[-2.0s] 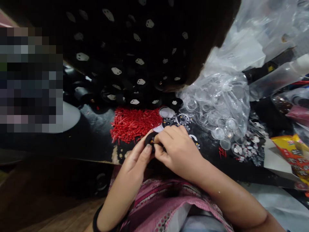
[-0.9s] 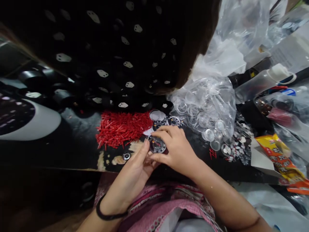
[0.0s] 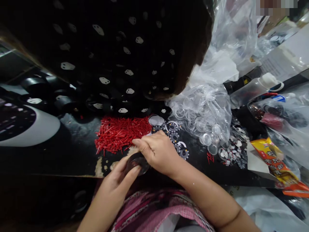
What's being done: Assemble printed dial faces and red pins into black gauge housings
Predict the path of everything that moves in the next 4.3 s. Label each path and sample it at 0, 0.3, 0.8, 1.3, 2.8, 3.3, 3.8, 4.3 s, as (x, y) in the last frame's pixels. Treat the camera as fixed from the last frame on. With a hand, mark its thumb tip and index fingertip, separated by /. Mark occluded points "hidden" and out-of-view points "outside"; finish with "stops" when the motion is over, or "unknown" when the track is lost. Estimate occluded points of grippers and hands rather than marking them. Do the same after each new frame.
black gauge housing: (164, 111) (164, 112) (137, 158) (141, 156) (110, 162) (113, 154) (128, 151) (131, 154)
printed dial face: hidden hidden (174, 140) (162, 146) (113, 159) (118, 151) (131, 149) (136, 152)
red pointer pin: hidden hidden hidden hidden hidden (136, 150) (130, 155) (137, 155)
right hand: (139, 134)/(145, 148) (165, 115)/(166, 103) (164, 147)/(167, 134) (166, 148)/(162, 136) (138, 143)/(141, 142) (137, 149)/(141, 151) (134, 154)/(138, 158) (141, 155)/(143, 161)

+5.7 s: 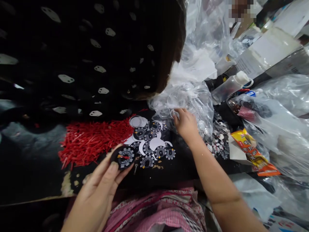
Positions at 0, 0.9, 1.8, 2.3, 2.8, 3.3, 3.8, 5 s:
black gauge housing: (123, 157) (132, 162) hidden hidden hidden hidden hidden hidden
black gauge housing: (125, 111) (125, 111) (129, 113) (138, 176) (137, 146) (132, 151) (131, 157) (88, 168)
printed dial face: hidden hidden hidden (164, 147) (159, 140) (133, 151) (133, 157) (88, 167)
clear round cover: (175, 115) (134, 163) hidden hidden hidden hidden hidden hidden
left hand: (116, 165)/(118, 148) (135, 162)/(136, 147) unknown
right hand: (173, 117)/(171, 113) (129, 148)/(131, 153) (129, 115)/(129, 109) (156, 156)/(156, 143) (157, 139)/(159, 137) (138, 145)/(137, 145) (135, 154)/(141, 151) (116, 161)/(120, 164)

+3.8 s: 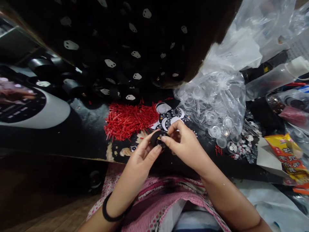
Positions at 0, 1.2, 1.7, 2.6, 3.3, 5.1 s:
black gauge housing: (158, 140) (126, 143) (145, 139) (147, 140) (153, 140) hidden
printed dial face: (161, 140) (128, 141) (146, 137) (147, 138) (156, 139) hidden
red pointer pin: hidden (146, 137) (146, 140) hidden (155, 140) hidden
left hand: (161, 143)/(161, 133) (129, 143)/(129, 131) (144, 144)/(144, 134) (151, 147)/(152, 141) (151, 142)/(152, 133) (141, 169)/(147, 153)
right hand: (163, 138)/(168, 136) (148, 141)/(151, 144) (150, 141)/(152, 146) (151, 139)/(151, 140) (200, 121)/(201, 115) (162, 114)/(162, 104)

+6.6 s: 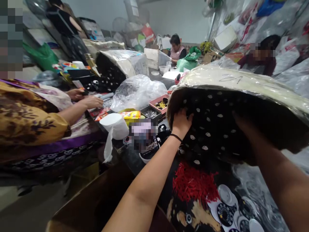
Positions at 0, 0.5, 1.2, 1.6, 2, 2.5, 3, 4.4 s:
black gauge housing: hidden hidden hidden (218, 210) (218, 210) (219, 206) outside (214, 222)
left hand: (192, 115)/(188, 109) (201, 122)/(193, 115) (206, 137)/(198, 126) (206, 138)/(200, 127) (197, 151)/(198, 143) (223, 219)/(224, 196) outside/(213, 212) (210, 209)/(221, 212)
right hand: (234, 111)/(239, 111) (226, 116)/(231, 114) (225, 129)/(228, 128) (233, 133)/(236, 130) (245, 183)/(236, 178) outside outside/(228, 225) (253, 226)/(242, 220)

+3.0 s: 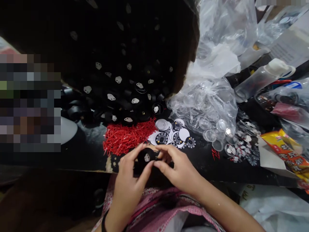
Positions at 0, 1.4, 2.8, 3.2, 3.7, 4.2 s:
black gauge housing: (146, 159) (147, 151) (128, 154) (130, 149) (144, 146) (145, 150)
printed dial face: hidden (166, 140) (127, 154) (129, 149) (144, 145) (145, 149)
red pointer pin: hidden hidden hidden (145, 141) (144, 147) (145, 152)
left hand: (148, 160)/(142, 144) (136, 145)/(149, 141) (127, 154)/(128, 147) (126, 149)/(129, 141) (144, 151)/(142, 140) (144, 153)/(143, 145)
right hand: (157, 159)/(154, 145) (169, 135)/(165, 136) (147, 138)/(148, 137) (146, 143)/(149, 147) (147, 148)/(149, 152) (148, 153)/(151, 159)

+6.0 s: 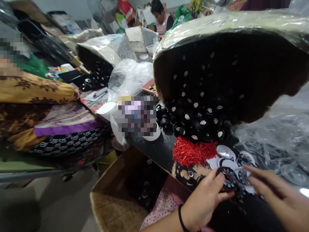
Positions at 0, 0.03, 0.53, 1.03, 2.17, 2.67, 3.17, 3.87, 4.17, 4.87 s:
black gauge housing: (227, 179) (229, 181) (227, 185) (216, 190) (210, 199) (206, 199) (197, 171) (202, 181) (205, 186) (206, 182)
clear round cover: (243, 176) (234, 180) (228, 189) (218, 192) hidden hidden (195, 172) hidden hidden hidden
left hand: (224, 174)/(231, 168) (226, 175)/(232, 169) (233, 188)/(230, 169) (226, 198)/(226, 175) (207, 190)/(210, 201) (190, 180)/(204, 191) (186, 156)/(195, 160) (192, 162)/(201, 170) (201, 163)/(207, 178) (195, 159)/(206, 168)
right hand: (254, 177)/(247, 168) (248, 177)/(241, 168) (232, 174)/(227, 177) (224, 168)/(223, 185) (206, 201)/(209, 207) (197, 194)/(209, 197) (202, 182)/(211, 185) (198, 188)/(203, 189) (202, 192)/(207, 197) (203, 184)/(208, 190)

